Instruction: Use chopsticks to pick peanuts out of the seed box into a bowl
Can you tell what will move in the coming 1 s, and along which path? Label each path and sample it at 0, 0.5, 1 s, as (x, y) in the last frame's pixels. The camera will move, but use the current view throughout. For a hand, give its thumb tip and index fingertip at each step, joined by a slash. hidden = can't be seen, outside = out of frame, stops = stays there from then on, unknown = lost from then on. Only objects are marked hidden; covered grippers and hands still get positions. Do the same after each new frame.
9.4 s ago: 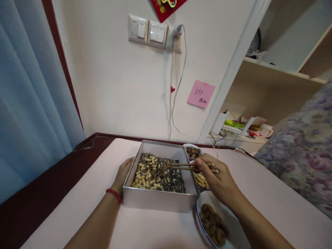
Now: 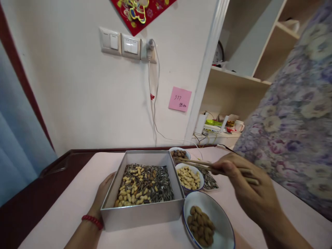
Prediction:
pair of wooden chopsticks: (214, 167) (258, 176) (176, 167)
right hand: (223, 166)/(216, 171) (265, 172)/(256, 176) (178, 160)/(180, 170)

